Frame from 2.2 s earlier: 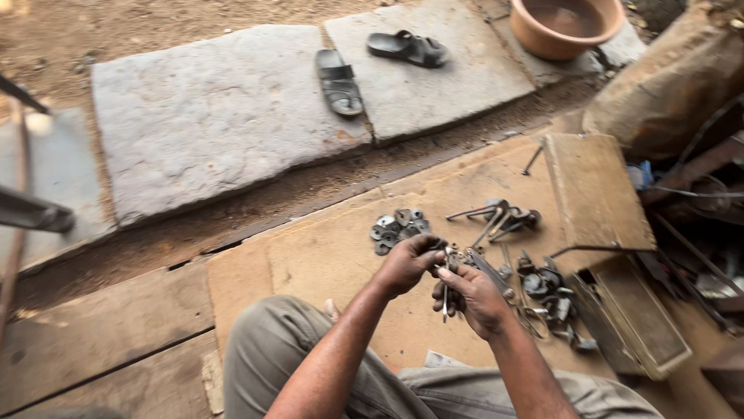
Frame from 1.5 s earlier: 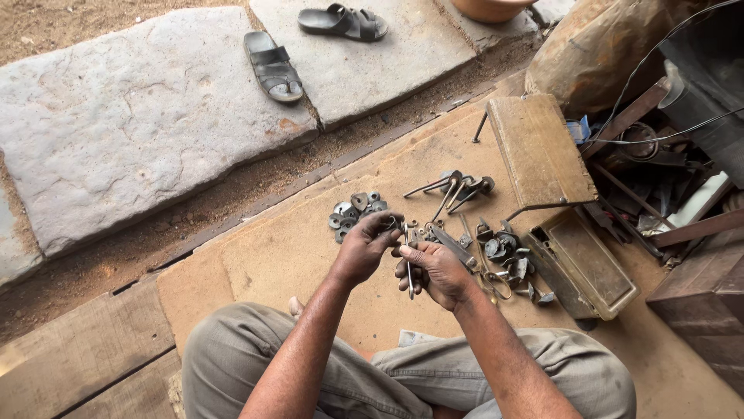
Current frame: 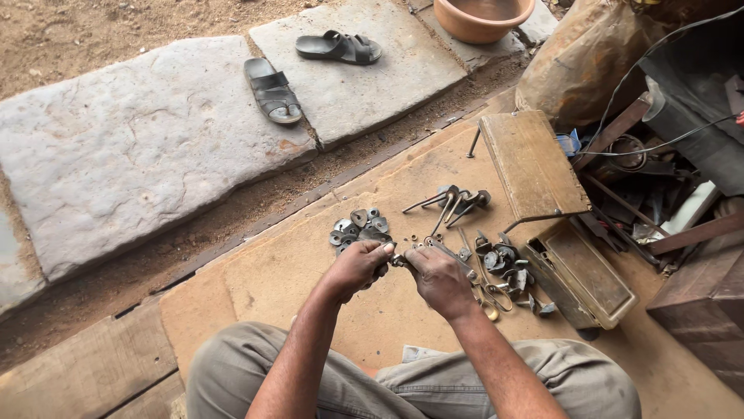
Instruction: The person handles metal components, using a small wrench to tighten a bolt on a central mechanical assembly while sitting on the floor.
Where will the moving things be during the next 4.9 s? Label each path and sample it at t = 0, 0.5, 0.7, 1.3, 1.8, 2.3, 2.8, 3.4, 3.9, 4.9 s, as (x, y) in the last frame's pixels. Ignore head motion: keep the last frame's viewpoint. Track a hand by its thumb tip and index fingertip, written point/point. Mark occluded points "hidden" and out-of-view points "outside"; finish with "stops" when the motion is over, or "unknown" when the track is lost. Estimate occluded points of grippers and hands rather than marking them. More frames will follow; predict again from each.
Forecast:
small silver wrench: (406, 263) (391, 286) (391, 283) (393, 282) (392, 281) (391, 281) (400, 258) (391, 285) (393, 280) (390, 291)
small dark metal assembly with bolt: (385, 258) (380, 248) (382, 246) (385, 246) (386, 246) (386, 246) (383, 253) (382, 243) stops
left hand: (390, 245)/(386, 265) (377, 235)/(382, 248) (380, 237)/(387, 244) (385, 238)/(391, 245) (385, 238)/(391, 246) (385, 235)/(388, 241) (389, 244)/(385, 253) (381, 236)/(384, 242) (386, 240)/(387, 241) (379, 234)/(382, 246)
right hand: (405, 262)/(406, 254) (385, 276)/(385, 285) (388, 269)/(385, 277) (389, 268)/(387, 277) (388, 268)/(385, 276) (383, 276)/(385, 279) (409, 255)/(405, 252) (390, 270)/(386, 277) (393, 262)/(387, 271) (387, 277)/(383, 284)

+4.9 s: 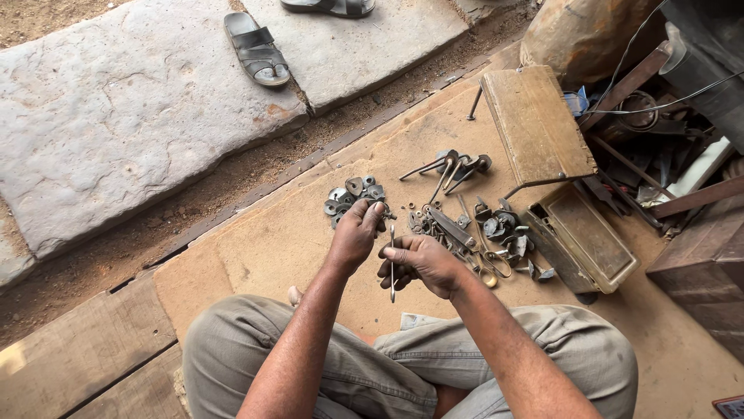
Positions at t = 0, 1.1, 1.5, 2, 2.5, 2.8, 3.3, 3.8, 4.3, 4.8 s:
small silver wrench: (392, 263) (413, 236) (393, 260) (390, 256) (402, 225) (394, 263) (397, 253) (403, 228) (396, 263) (394, 257)
right hand: (388, 250)/(384, 257) (402, 245)/(407, 245) (388, 248)/(385, 255) (389, 241)/(384, 248) (407, 226)/(409, 221) (388, 253)/(386, 259) (398, 235)/(384, 245) (398, 234)/(401, 230) (391, 250)/(385, 256) (391, 242)/(386, 249)

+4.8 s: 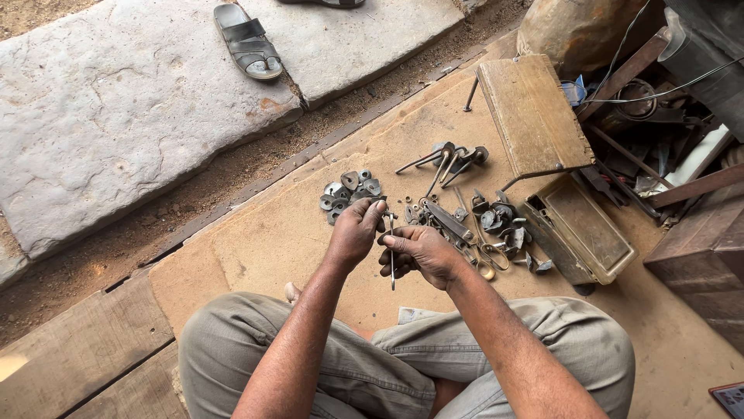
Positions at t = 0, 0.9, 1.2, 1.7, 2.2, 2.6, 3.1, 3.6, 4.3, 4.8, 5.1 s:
small silver wrench: (392, 251) (398, 256) (394, 251) (401, 232) (394, 256) (398, 249) (405, 220) (395, 250) (410, 220) (398, 250) (398, 250)
right hand: (389, 236)/(384, 243) (392, 244)/(390, 248) (392, 236)/(384, 244) (389, 237)/(390, 240) (389, 243)/(384, 248) (398, 231)/(385, 238) (410, 220)/(412, 216) (395, 235)/(383, 242) (409, 222)/(412, 218) (398, 233)/(385, 240) (395, 235)/(387, 238)

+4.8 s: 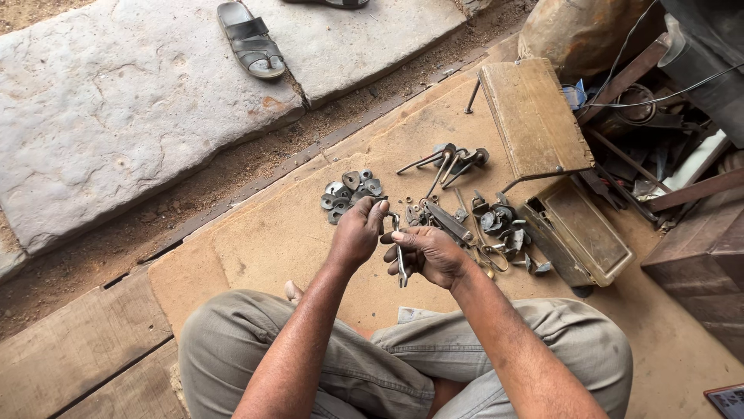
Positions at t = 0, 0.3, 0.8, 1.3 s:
small silver wrench: (399, 250) (399, 250) (417, 237) (396, 252)
right hand: (399, 233)/(386, 240) (396, 235)/(388, 238) (413, 223)/(414, 217) (396, 235)/(384, 240)

